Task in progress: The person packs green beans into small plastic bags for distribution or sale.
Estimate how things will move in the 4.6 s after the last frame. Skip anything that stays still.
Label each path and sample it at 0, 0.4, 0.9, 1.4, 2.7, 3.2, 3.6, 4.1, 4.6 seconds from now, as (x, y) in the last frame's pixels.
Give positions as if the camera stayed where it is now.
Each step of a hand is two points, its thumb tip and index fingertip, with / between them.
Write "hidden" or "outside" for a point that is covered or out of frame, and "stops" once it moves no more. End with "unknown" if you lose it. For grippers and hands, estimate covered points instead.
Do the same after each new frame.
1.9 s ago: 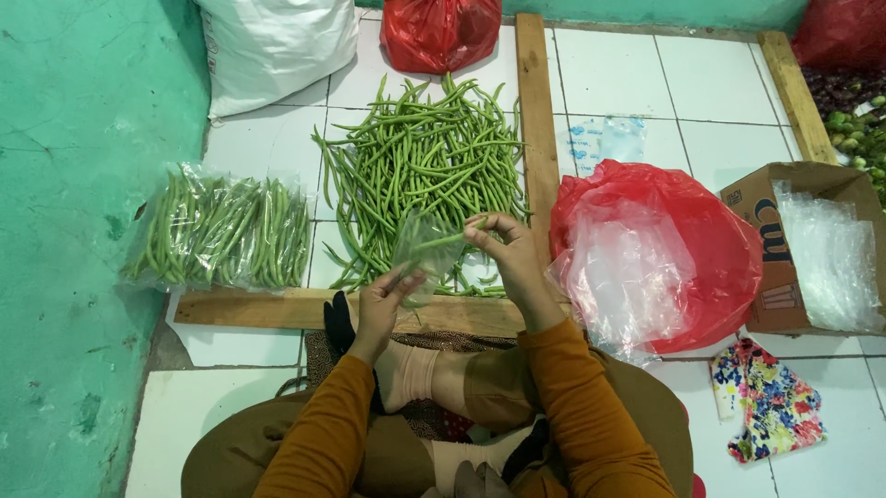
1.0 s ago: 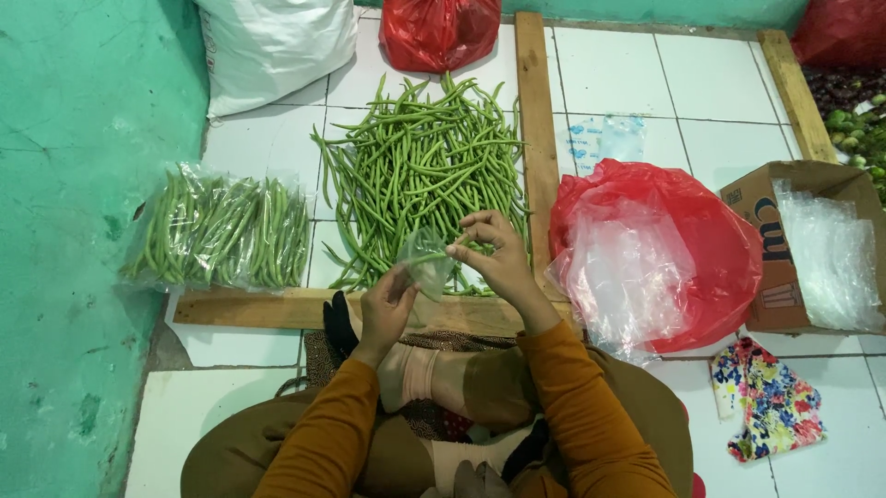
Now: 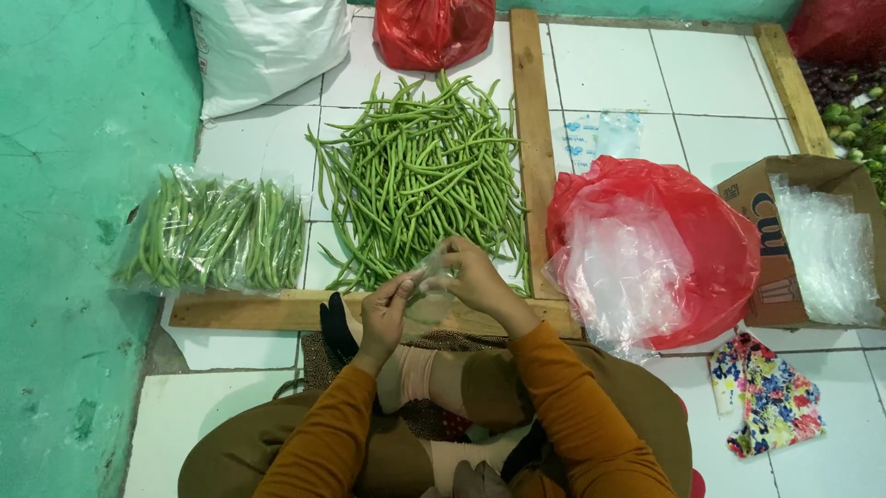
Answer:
small clear plastic bag: (429, 285) (426, 280) (433, 274) (411, 250) (402, 246) (410, 247) (412, 248) (432, 257) (430, 258)
long curved green bean: hidden hidden hidden hidden (502, 205) (507, 192) (507, 193) (479, 223) (449, 243)
left hand: (408, 280)/(419, 271) (402, 275)/(411, 265) (436, 300)/(423, 273) (405, 274)/(397, 261) (396, 271)/(388, 261) (397, 276)/(390, 259) (397, 276)/(390, 260) (414, 283)/(406, 263) (420, 287)/(419, 272)
right hand: (423, 283)/(434, 277) (434, 259)/(439, 274) (438, 246)/(443, 245) (465, 221)/(468, 216) (503, 210)/(511, 197) (574, 195)/(568, 184) (572, 194)/(566, 184) (501, 206)/(500, 200) (457, 230)/(454, 222)

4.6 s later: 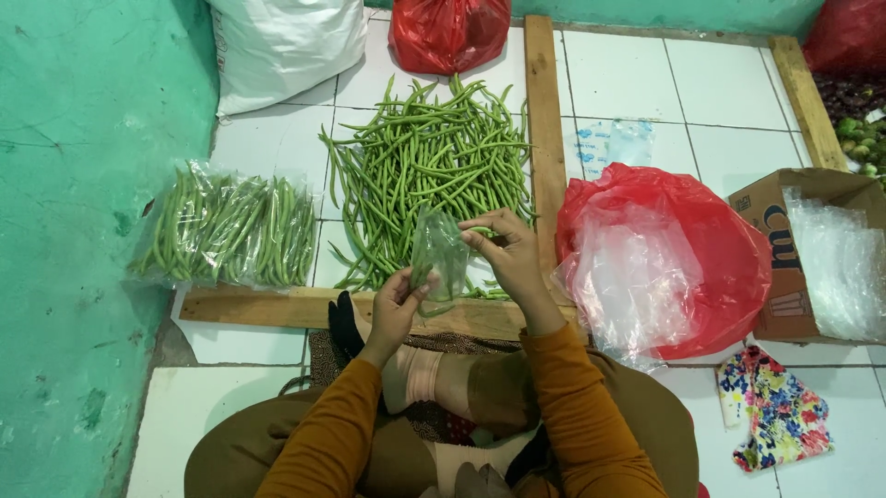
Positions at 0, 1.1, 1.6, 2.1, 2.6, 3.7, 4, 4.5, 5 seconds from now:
small clear plastic bag: (439, 259) (428, 257) (428, 253) (432, 254) (446, 238) (459, 233) (444, 244) (434, 249) (434, 252)
long wavy light green bean: hidden hidden hidden hidden hidden (416, 257) (391, 237) (369, 210) (372, 213)
left hand: (427, 287)/(427, 272) (422, 283)/(421, 270) (420, 281)/(416, 268) (420, 283)/(416, 268) (413, 278)/(409, 257) (417, 266)/(412, 242) (356, 234)/(360, 225) (286, 212)/(288, 196) (294, 207)/(296, 193)
right hand: (467, 230)/(464, 223) (444, 243)/(447, 210) (452, 240)/(455, 236) (441, 241)/(448, 230) (445, 247)/(440, 239) (458, 239)/(452, 231) (450, 250)/(440, 242) (442, 255)/(431, 248) (440, 256)/(430, 247)

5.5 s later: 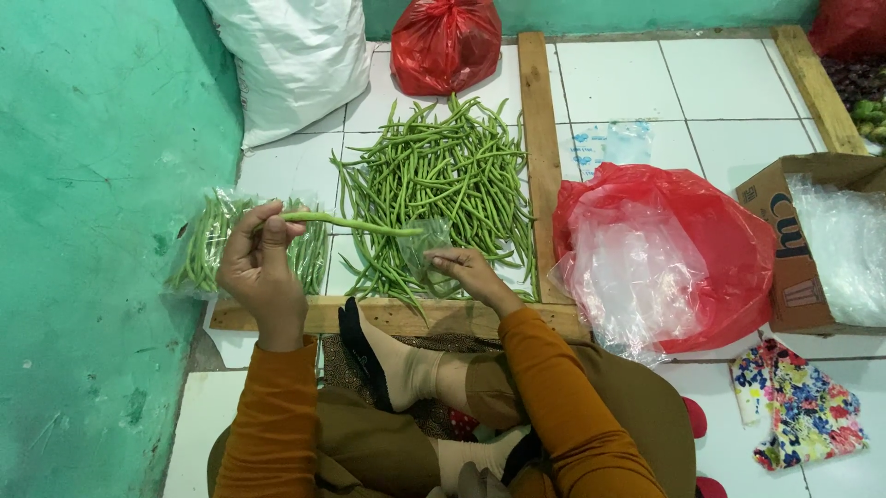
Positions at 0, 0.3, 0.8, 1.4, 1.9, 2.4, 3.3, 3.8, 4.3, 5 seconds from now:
small clear plastic bag: (429, 256) (429, 255) (427, 257) (431, 262) (427, 269) (429, 267) (417, 280) (422, 280) (415, 283) (417, 275)
long wavy light green bean: (352, 224) (353, 225) (346, 222) (362, 227) (346, 228) (355, 233) (387, 252) (405, 267) hidden hidden
left hand: (270, 216)/(273, 205) (275, 218)/(276, 206) (265, 218)/(267, 206) (287, 213)/(289, 202) (278, 204)/(276, 192) (295, 209)/(295, 198) (382, 219)/(369, 207) (405, 238)/(409, 223) (383, 252)/(385, 233) (441, 317)/(392, 272)
right hand: (434, 261)/(426, 253) (432, 260)/(423, 252) (432, 261)/(422, 253) (437, 254)/(422, 249) (429, 265)/(415, 258) (431, 261)/(416, 255) (421, 270)/(404, 266) (427, 260)/(411, 259) (420, 266)/(404, 265) (433, 247)/(413, 242)

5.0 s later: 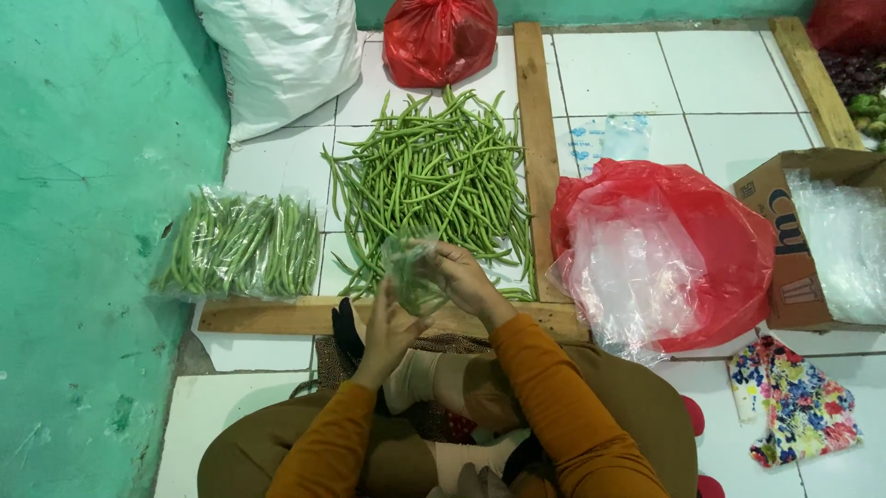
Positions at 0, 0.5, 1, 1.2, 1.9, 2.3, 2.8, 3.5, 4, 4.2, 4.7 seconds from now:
small clear plastic bag: (414, 275) (423, 268) (432, 268) (432, 271) (432, 272) (437, 274) (425, 264) (415, 265) (413, 265) (413, 264) (420, 268)
long straight green bean: hidden hidden hidden hidden hidden hidden hidden (463, 262) (468, 261) (470, 252) (511, 210)
left hand: (439, 318)/(388, 272) (431, 303)/(426, 295) (431, 303)/(425, 297) (429, 304)/(423, 296) (434, 304)/(431, 297) (429, 298)/(429, 283) (423, 298)/(419, 288) stops
right hand: (430, 246)/(410, 241) (441, 237)/(449, 204) (450, 237)/(454, 239) (442, 245)/(449, 240) (422, 263)/(432, 270) (435, 259)/(441, 261) (452, 230)/(447, 228) (477, 274)/(476, 258) (487, 269)/(483, 265) (484, 247)/(486, 247) (566, 191)/(556, 184)

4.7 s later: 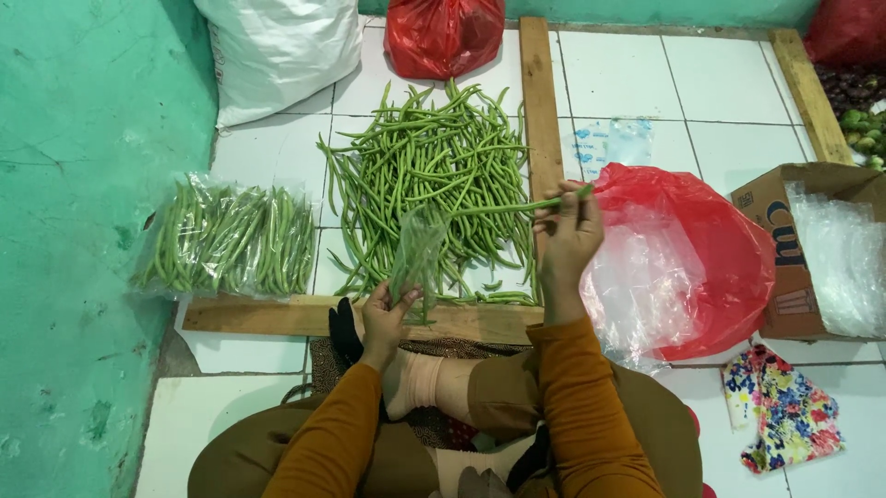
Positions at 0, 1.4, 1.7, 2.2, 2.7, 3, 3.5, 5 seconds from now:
small clear plastic bag: (418, 263) (440, 274) (440, 273) (437, 277) (435, 277) (426, 272) (428, 269) (410, 257)
long straight green bean: (518, 208) (447, 253) (444, 255) (437, 261) hidden hidden hidden hidden
right hand: (575, 190)/(565, 183) (478, 218)/(487, 182) (479, 215)/(466, 210) (458, 232)/(455, 229) (450, 234)/(445, 232) (428, 254)/(441, 207) (439, 247)/(442, 239) (481, 250)/(486, 253)

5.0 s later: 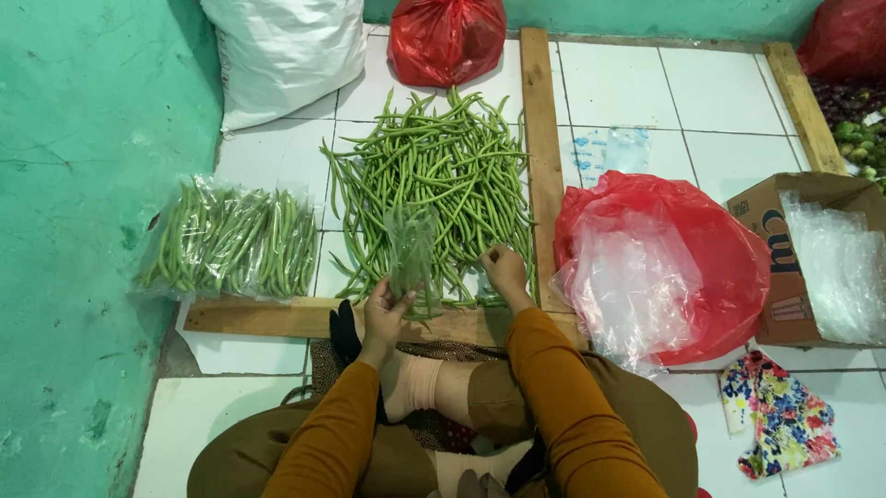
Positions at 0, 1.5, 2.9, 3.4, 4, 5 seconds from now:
small clear plastic bag: (413, 261) (436, 278) (439, 277) (432, 273) (424, 266) (429, 275)
long slender green bean: (472, 260) (509, 231) (450, 263) hidden hidden hidden
left hand: (412, 294)/(403, 276) (423, 301)/(410, 279) (420, 298)/(420, 290) (419, 293)/(417, 283) stops
right hand: (482, 256)/(487, 259) (584, 208)/(583, 217) (471, 243)/(475, 240) (461, 227)/(458, 218) (432, 269)/(446, 267) (434, 267)/(448, 268)

